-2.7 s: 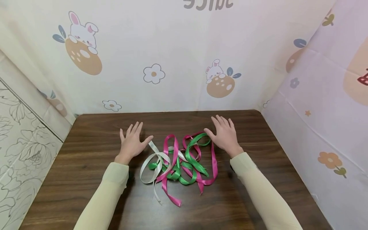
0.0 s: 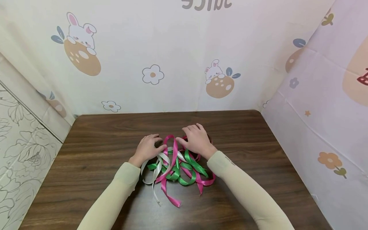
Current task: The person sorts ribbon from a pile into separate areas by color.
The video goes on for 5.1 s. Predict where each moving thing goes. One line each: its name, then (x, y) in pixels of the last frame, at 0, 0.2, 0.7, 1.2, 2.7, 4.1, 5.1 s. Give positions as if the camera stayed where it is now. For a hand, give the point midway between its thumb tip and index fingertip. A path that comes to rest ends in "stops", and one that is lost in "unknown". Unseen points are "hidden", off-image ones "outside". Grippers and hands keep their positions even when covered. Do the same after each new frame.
pink satin ribbon: (175, 148) (175, 148) (175, 148) (174, 151) (178, 135) (183, 125) (182, 123)
left hand: (169, 144) (169, 145) (170, 146) (169, 148) (171, 140) (161, 133) (140, 129)
right hand: (185, 135) (183, 136) (181, 141) (180, 142) (196, 135) (220, 118) (235, 116)

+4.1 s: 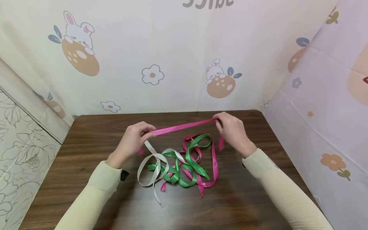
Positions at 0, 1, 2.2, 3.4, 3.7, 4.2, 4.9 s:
pink satin ribbon: (184, 127) (183, 124) (180, 117) (178, 120) stops
left hand: (161, 134) (139, 130) (131, 119) (135, 121) (134, 121) (131, 119) (136, 116)
right hand: (221, 119) (236, 117) (240, 114) (232, 118) (232, 117) (237, 115) (236, 110)

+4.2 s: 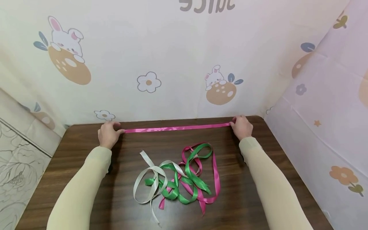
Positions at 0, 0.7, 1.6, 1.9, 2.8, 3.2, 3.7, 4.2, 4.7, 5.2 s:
pink satin ribbon: (184, 153) (184, 153) (184, 153) (184, 153) (184, 153) (184, 153) (184, 153) (186, 151) (187, 152) (190, 148)
left hand: (126, 128) (131, 125) (144, 127) (150, 128) (172, 142) (179, 148) (186, 152) (190, 156) (187, 156) (186, 152)
right hand: (238, 122) (237, 117) (229, 122) (223, 124) (206, 136) (201, 141) (197, 147) (196, 151) (201, 150) (206, 148)

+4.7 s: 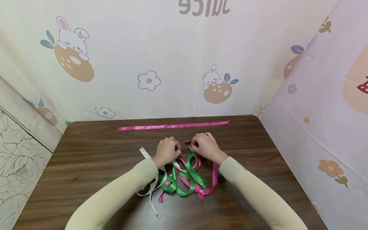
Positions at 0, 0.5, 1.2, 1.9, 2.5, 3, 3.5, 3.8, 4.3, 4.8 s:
pink satin ribbon: (185, 148) (188, 144) (189, 141) (188, 137) (185, 132) (182, 130) (181, 128) (179, 127) (174, 128) (165, 141)
left hand: (185, 151) (184, 148) (179, 146) (170, 142) (157, 136) (146, 132) (137, 131) (133, 130) (128, 131) (122, 128)
right hand: (198, 146) (203, 144) (212, 140) (220, 135) (226, 131) (227, 129) (230, 125) (231, 123) (222, 125) (208, 134)

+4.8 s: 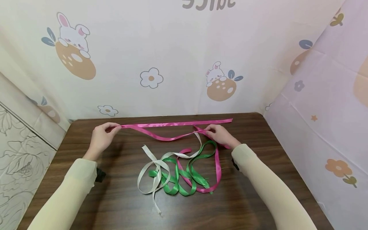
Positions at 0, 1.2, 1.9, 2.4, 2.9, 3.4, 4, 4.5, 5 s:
pink satin ribbon: (168, 139) (158, 149) (170, 129) (172, 127) (176, 126) stops
right hand: (211, 133) (205, 155) (223, 134) (236, 127) (242, 125) (242, 124) (238, 125) stops

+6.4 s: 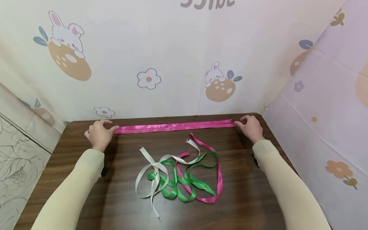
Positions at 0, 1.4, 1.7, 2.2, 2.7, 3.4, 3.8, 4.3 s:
left hand: (119, 125) (179, 126) (188, 129) (198, 135) (203, 139) (203, 144) (204, 151) (207, 148)
right hand: (245, 122) (232, 139) (230, 142) (222, 143) (217, 146) (217, 150) (221, 152) (222, 151)

